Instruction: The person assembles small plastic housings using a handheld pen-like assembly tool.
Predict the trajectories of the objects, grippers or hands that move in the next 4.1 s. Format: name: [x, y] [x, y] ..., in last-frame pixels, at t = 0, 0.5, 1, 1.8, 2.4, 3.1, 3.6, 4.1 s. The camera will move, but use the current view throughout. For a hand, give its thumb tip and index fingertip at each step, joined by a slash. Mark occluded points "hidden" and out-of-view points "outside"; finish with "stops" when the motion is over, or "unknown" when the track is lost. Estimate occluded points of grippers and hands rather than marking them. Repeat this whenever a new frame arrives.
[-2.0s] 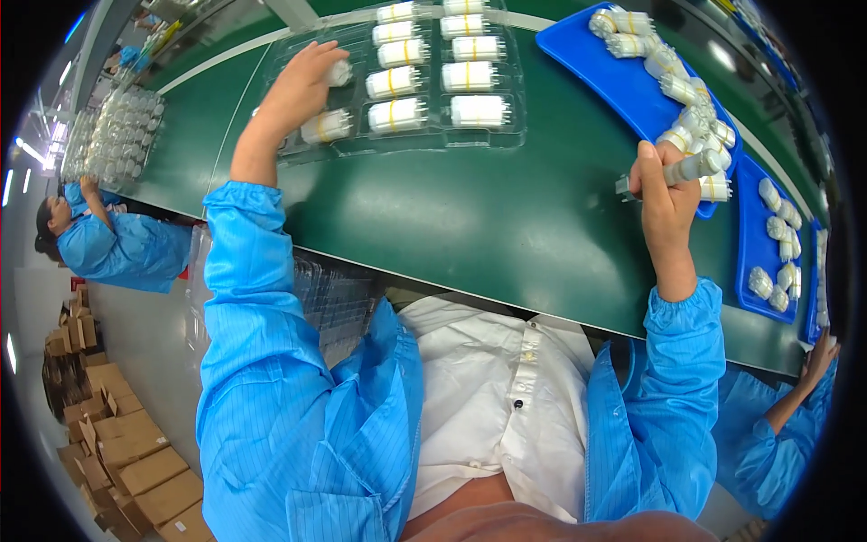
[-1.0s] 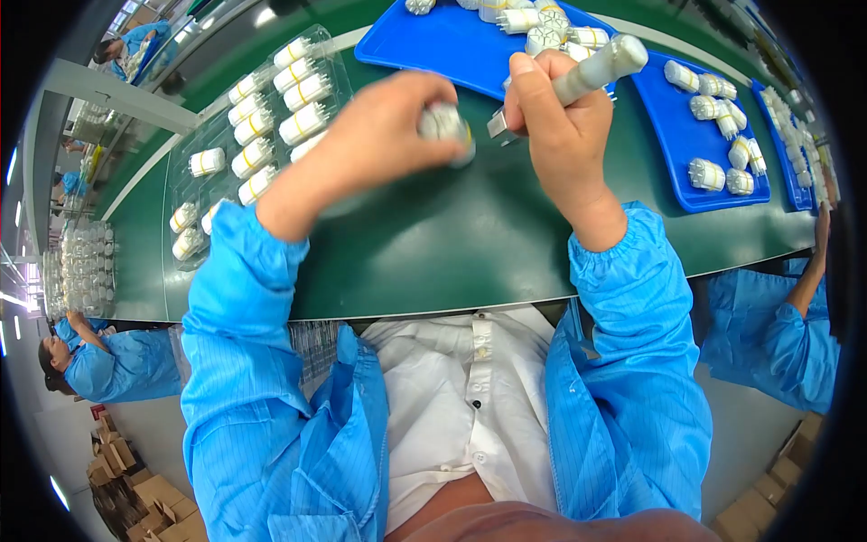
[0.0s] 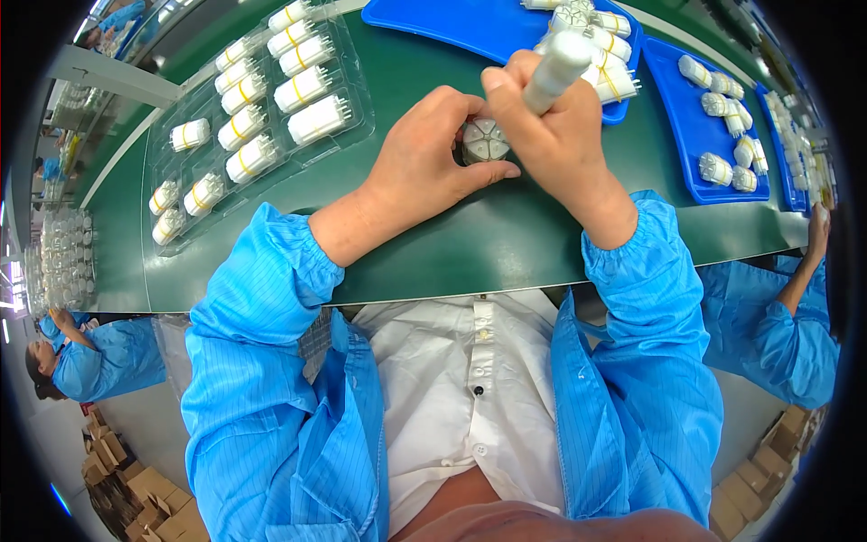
pen-like assembly tool: [547, 84] [569, 70] [584, 69] [590, 68] [591, 72] [578, 71] [566, 61] [546, 82]
yellow-banded bundle of white housings: [485, 140] [487, 141] [493, 142] [498, 142] [497, 142] [498, 145] [444, 136] [190, 210]
left hand: [506, 174]/[484, 121] [493, 164]/[485, 92] [496, 165]/[485, 89] [498, 165]/[489, 98] [495, 165]/[483, 94] [491, 165]/[485, 93] [439, 111]/[448, 91] [210, 151]/[212, 123]
right hand: [487, 76]/[509, 105] [517, 57]/[532, 97] [532, 53]/[548, 96] [537, 51]/[551, 97] [540, 52]/[551, 100] [522, 59]/[540, 103] [522, 47]/[534, 92] [492, 71]/[518, 108]

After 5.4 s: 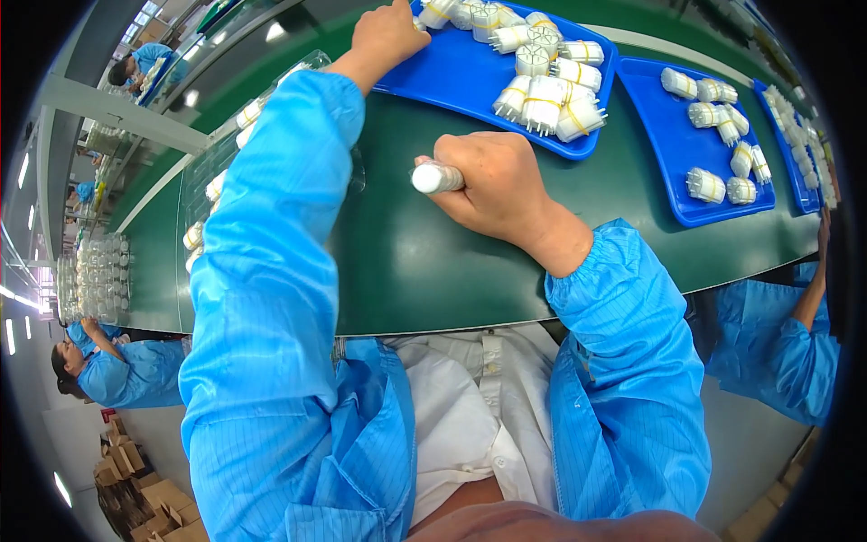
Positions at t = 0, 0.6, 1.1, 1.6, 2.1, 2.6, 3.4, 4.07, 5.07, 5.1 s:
pen-like assembly tool: [440, 178] [514, 122] [496, 141] [517, 127] [459, 153] [504, 115] [507, 116] [521, 120] [511, 132] [503, 138]
yellow-banded bundle of white housings: [413, 23] [444, 188] [454, 192] [448, 192] [442, 201] [447, 189] stops
left hand: [415, 31]/[401, 16] [469, 215]/[452, 168] [485, 225]/[448, 174] [467, 210]/[459, 161] [470, 217]/[464, 166] [467, 209]/[457, 154] [461, 208]/[452, 145] [467, 206]/[452, 151] stops
right hand: [425, 177]/[451, 173] [458, 110]/[479, 148] [428, 139]/[463, 164] [465, 109]/[486, 155] [412, 162]/[452, 163] [453, 113]/[476, 145] [461, 112]/[485, 154] [476, 104]/[493, 145] [450, 129]/[474, 155] [443, 135]/[469, 155]

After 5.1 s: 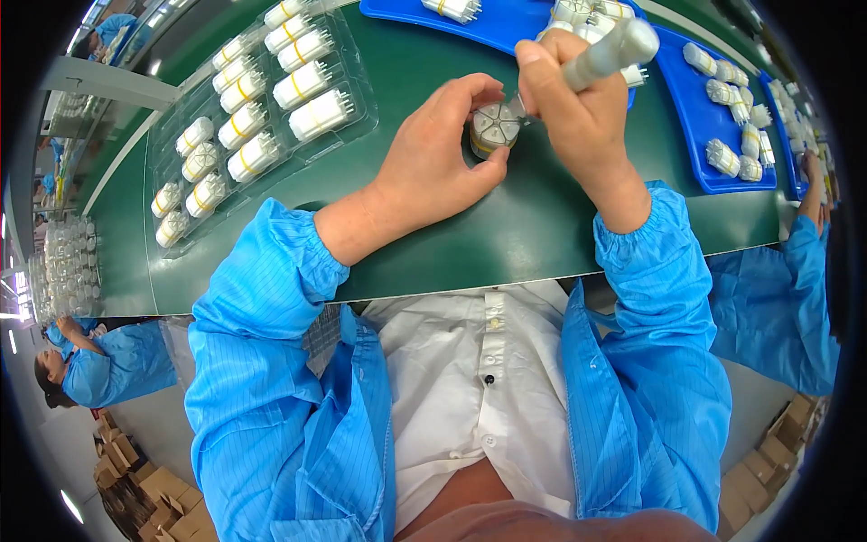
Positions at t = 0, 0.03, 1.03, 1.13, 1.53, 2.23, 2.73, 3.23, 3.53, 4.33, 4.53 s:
pen-like assembly tool: [580, 73] [571, 78] [570, 62] [606, 52] [567, 46] [551, 85] [529, 90] [615, 64] [585, 67] [541, 67] [589, 62]
yellow-banded bundle of white housings: [494, 130] [495, 131] [496, 130] [496, 129] [491, 134] [170, 196] [164, 172] stops
yellow-banded bundle of white housings: [451, 5] [451, 5] [451, 5] [451, 5] [451, 5] [451, 5] [457, 5] [495, 127] stops
left hand: [506, 151]/[495, 86] [507, 151]/[495, 86] [508, 155]/[492, 89] [509, 150]/[492, 90] [463, 123]/[489, 72] [165, 165]/[172, 131] outside [493, 159]/[481, 101] [495, 158]/[483, 98] [520, 156]/[485, 106] [514, 151]/[491, 105]
right hand: [512, 59]/[530, 92] [504, 65]/[524, 92] [515, 49]/[533, 91] [565, 23]/[567, 70] [520, 27]/[532, 71] [494, 67]/[529, 98] [475, 90]/[508, 99] [566, 27]/[564, 79] [525, 45]/[545, 86] [490, 59]/[510, 78] [524, 45]/[535, 84]

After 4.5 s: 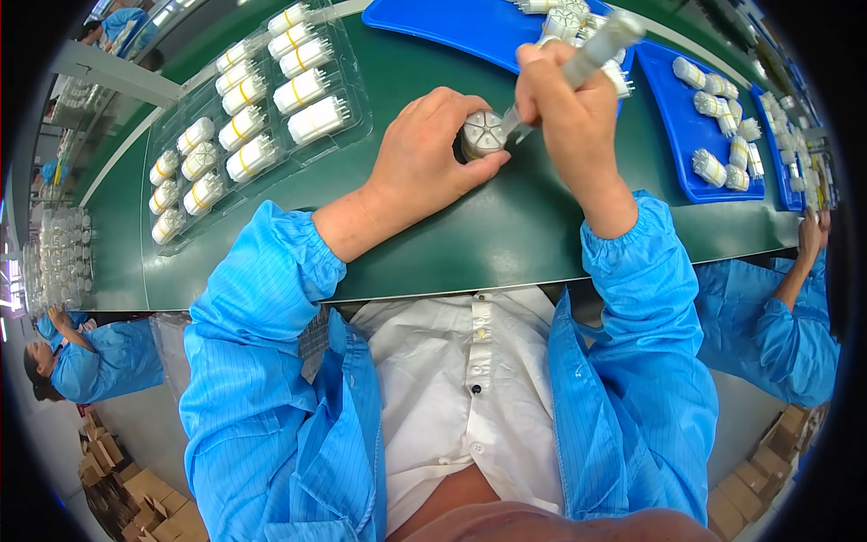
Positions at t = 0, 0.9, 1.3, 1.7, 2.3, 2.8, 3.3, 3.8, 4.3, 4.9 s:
pen-like assembly tool: [573, 73] [570, 71] [596, 64] [557, 73] [561, 71] [575, 73] [609, 76] [532, 93] [509, 109] [583, 73]
yellow-banded bundle of white housings: [484, 134] [486, 136] [490, 135] [490, 138] [488, 135] [493, 139] [410, 98] [205, 100] [203, 101] [198, 104]
yellow-banded bundle of white housings: hidden hidden hidden hidden hidden hidden outside outside outside [472, 136]
left hand: [501, 159]/[481, 114] [493, 160]/[485, 87] [488, 161]/[478, 104] [495, 160]/[484, 95] [486, 158]/[485, 95] [487, 163]/[488, 92] [448, 121]/[451, 61] [191, 102]/[200, 74] outside [490, 167]/[474, 117]
right hand: [512, 57]/[521, 94] [518, 53]/[534, 94] [540, 45]/[550, 91] [509, 60]/[528, 100] [511, 58]/[527, 95] [523, 52]/[541, 96] [577, 36]/[566, 80] [466, 88]/[499, 111] [474, 91]/[508, 110] [536, 42]/[538, 93]

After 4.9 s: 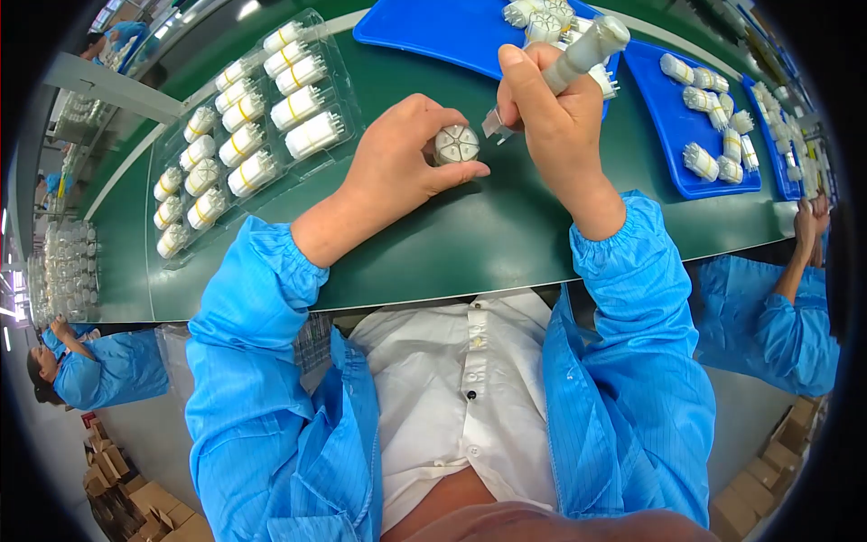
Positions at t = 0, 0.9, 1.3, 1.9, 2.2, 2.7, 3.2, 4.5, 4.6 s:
pen-like assembly tool: [558, 76] [560, 78] [519, 97] [528, 92] [557, 83] [532, 91] [535, 84] [437, 175] [437, 175]
yellow-banded bundle of white housings: [457, 145] [464, 149] [465, 151] [470, 149] [470, 149] [471, 150] [471, 147] outside outside
left hand: [478, 174]/[461, 127] [474, 170]/[465, 114] [467, 171]/[458, 115] [479, 171]/[468, 113] [478, 171]/[468, 116] [473, 173]/[463, 116] [478, 174]/[466, 110] outside outside
right hand: [510, 50]/[516, 99] [506, 58]/[520, 102] [474, 80]/[495, 121] [472, 86]/[498, 117] [497, 67]/[519, 107] [477, 82]/[504, 121] [479, 82]/[501, 113] [415, 152]/[459, 159] [422, 154]/[456, 157]

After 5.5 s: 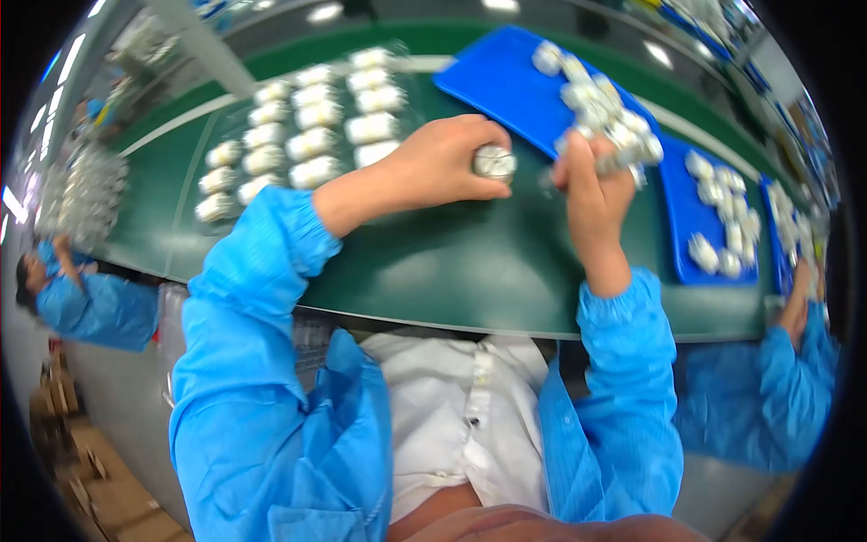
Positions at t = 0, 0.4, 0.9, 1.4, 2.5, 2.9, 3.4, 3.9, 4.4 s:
pen-like assembly tool: [603, 164] [588, 175] [565, 174] [580, 166] [591, 168] [588, 171] [572, 177] [582, 162] [589, 186]
yellow-banded bundle of white housings: [493, 163] [506, 206] [508, 208] [512, 206] [515, 210] [513, 209] [516, 212] [515, 208] [355, 73]
left hand: [501, 192]/[502, 152] [517, 241]/[513, 194] [519, 239]/[515, 193] [510, 227]/[519, 183] [513, 231]/[517, 176] [511, 232]/[515, 187] [511, 231]/[519, 177] [507, 231]/[517, 171] [359, 92]/[359, 54]
right hand: [572, 135]/[572, 169] [551, 145]/[558, 186] [527, 154]/[541, 186] [541, 150]/[546, 181] [559, 146]/[560, 187] [550, 150]/[550, 183] [538, 159]/[546, 195] [544, 147]/[555, 180] [563, 153]/[563, 187]

